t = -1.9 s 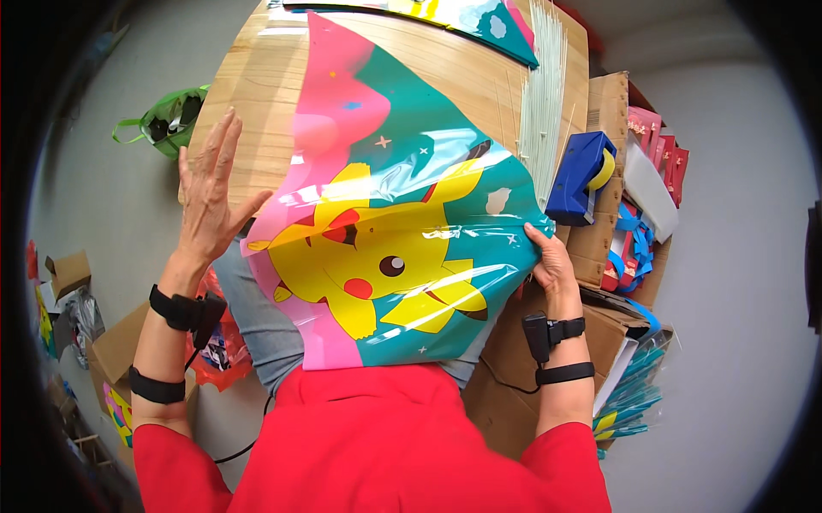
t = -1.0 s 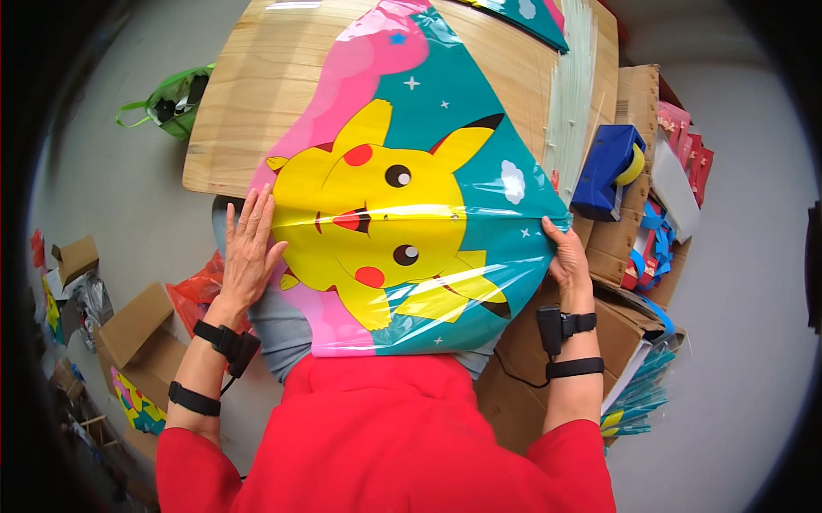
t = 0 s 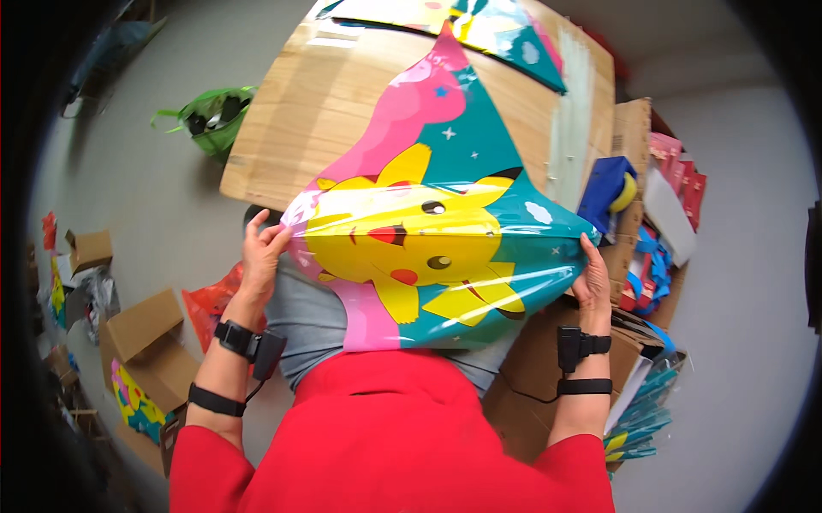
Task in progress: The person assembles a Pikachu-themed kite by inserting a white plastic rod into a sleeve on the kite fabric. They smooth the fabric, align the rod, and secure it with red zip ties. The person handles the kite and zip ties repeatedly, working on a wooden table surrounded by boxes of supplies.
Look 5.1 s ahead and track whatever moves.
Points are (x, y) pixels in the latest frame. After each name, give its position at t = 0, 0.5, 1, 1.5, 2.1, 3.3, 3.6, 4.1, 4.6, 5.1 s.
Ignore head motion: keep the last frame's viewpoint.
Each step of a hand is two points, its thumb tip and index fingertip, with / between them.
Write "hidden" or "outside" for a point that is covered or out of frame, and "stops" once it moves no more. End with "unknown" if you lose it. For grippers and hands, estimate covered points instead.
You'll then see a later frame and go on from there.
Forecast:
Pikachu kite sheet: (430, 233) (722, 206) (489, 120) (475, 103) (464, 114) (466, 120) (456, 132) (442, 100) (430, 115) (406, 140)
left hand: (290, 229)/(271, 211) (355, 170)/(352, 147) (306, 175)/(315, 171) (424, 178)/(446, 149) (429, 166)/(439, 158) (451, 255)/(475, 236) (448, 257)/(458, 251) outside (366, 134)/(366, 97) (337, 203)/(331, 169)

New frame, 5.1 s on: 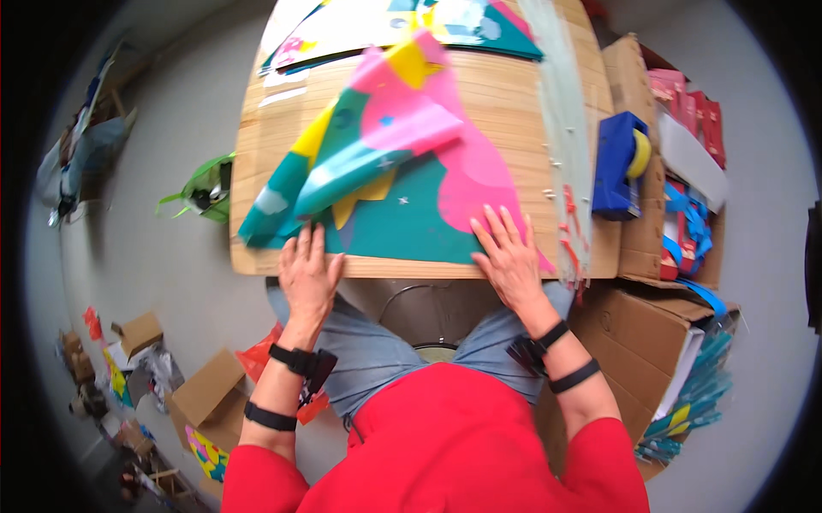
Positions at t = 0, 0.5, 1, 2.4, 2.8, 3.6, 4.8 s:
Pikachu kite sheet: (385, 167) (388, 155) (382, 159) (373, 144) (343, 135) (352, 143) (352, 143)
thin white plastic rod: hidden hidden (550, 172) (431, 230) (424, 239) (419, 231) (413, 234)
left hand: (336, 255)/(318, 226) (340, 258)/(322, 226) (348, 258)/(339, 229) (384, 167)/(376, 158) (310, 196)/(320, 175) (431, 239)/(432, 223) (410, 246)/(408, 210)
right hand: (473, 258)/(475, 219) (549, 204)/(552, 202) (553, 148)/(561, 145) (464, 229)/(460, 221) (462, 235)/(459, 228) (454, 232)/(457, 229) (449, 234)/(451, 233)

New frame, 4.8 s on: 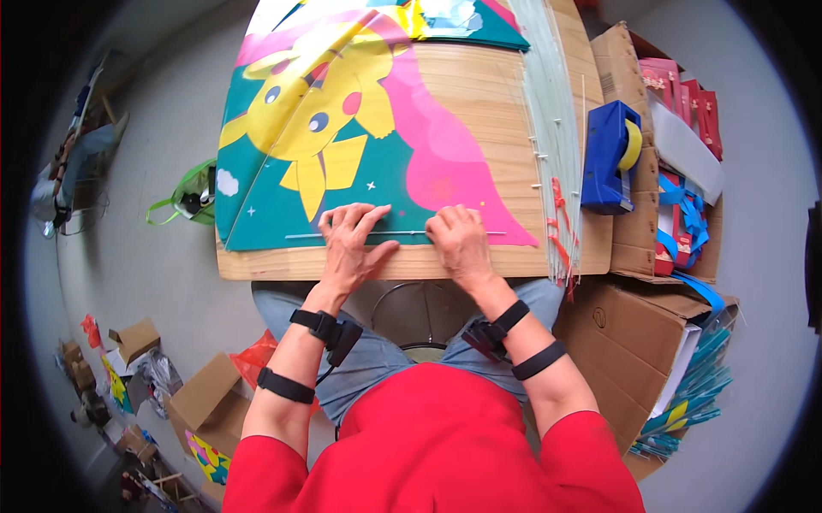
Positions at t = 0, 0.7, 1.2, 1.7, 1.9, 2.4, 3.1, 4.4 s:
left hand: (393, 246)/(389, 209) (396, 233)/(397, 225) (391, 237)/(393, 226) (396, 233)/(395, 228) (395, 241)/(396, 230) (396, 239)/(397, 224) (394, 242)/(399, 220) (403, 241)/(403, 227)

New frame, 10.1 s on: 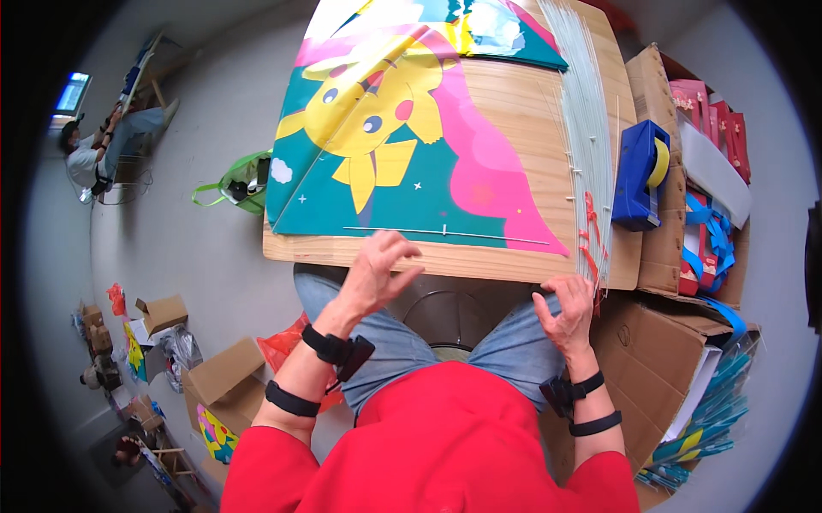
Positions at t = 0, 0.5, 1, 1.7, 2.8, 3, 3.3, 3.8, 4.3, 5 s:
thin white plastic rod: hidden hidden (621, 201) (612, 211) (597, 313) (603, 316) (600, 312) (603, 320) (601, 326) (594, 223)
strip of clear tape: hidden hidden hidden hidden hidden hidden (632, 194) (651, 234) (605, 349) (597, 332)
left hand: (419, 270)/(415, 257) (422, 345)/(422, 334) (462, 342)/(466, 330) (513, 334)/(518, 325) (565, 370)/(561, 368) (573, 371)/(567, 370) (571, 371)/(565, 370) (577, 371)/(572, 370) (586, 366)/(581, 365) (576, 270)/(571, 274)
right hand: (539, 297)/(550, 289) (539, 319)/(541, 316) (622, 256)/(622, 255) (612, 220)/(612, 227) (633, 301)/(628, 301) (659, 216)/(656, 218) (632, 198)/(634, 201) (646, 255)/(644, 258) (569, 422)/(568, 419) (565, 414)/(564, 412)

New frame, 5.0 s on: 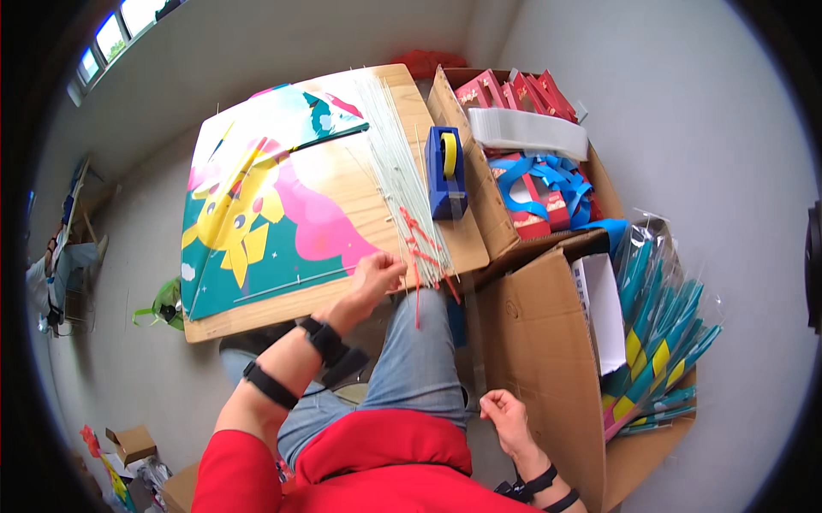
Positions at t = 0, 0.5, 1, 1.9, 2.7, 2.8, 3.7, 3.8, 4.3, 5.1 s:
thin white plastic rod: (408, 224) (410, 180) (410, 180) (410, 180) (410, 180) (410, 180) (410, 180) (410, 180) hidden hidden
strip of clear tape: (470, 314) (467, 302) (465, 298) (291, 305) (255, 336) (260, 334) (288, 317) (290, 320) (304, 371) (324, 403)
left hand: (407, 266)/(405, 271) (454, 204)/(451, 217) (455, 207)/(454, 215) (142, 244)/(142, 236) (176, 337)/(173, 336) (179, 337)/(178, 335) (206, 323)/(207, 323) (207, 327)/(206, 327) (239, 391)/(243, 392) (266, 425)/(271, 426)
right hand: (483, 401)/(483, 400) (484, 403)/(484, 402) (478, 397)/(479, 396) (417, 343)/(419, 342) (370, 322)/(374, 317) (373, 315)/(377, 313) (393, 296)/(396, 293) (393, 301)/(396, 298) (388, 323)/(393, 321) (399, 343)/(403, 342)

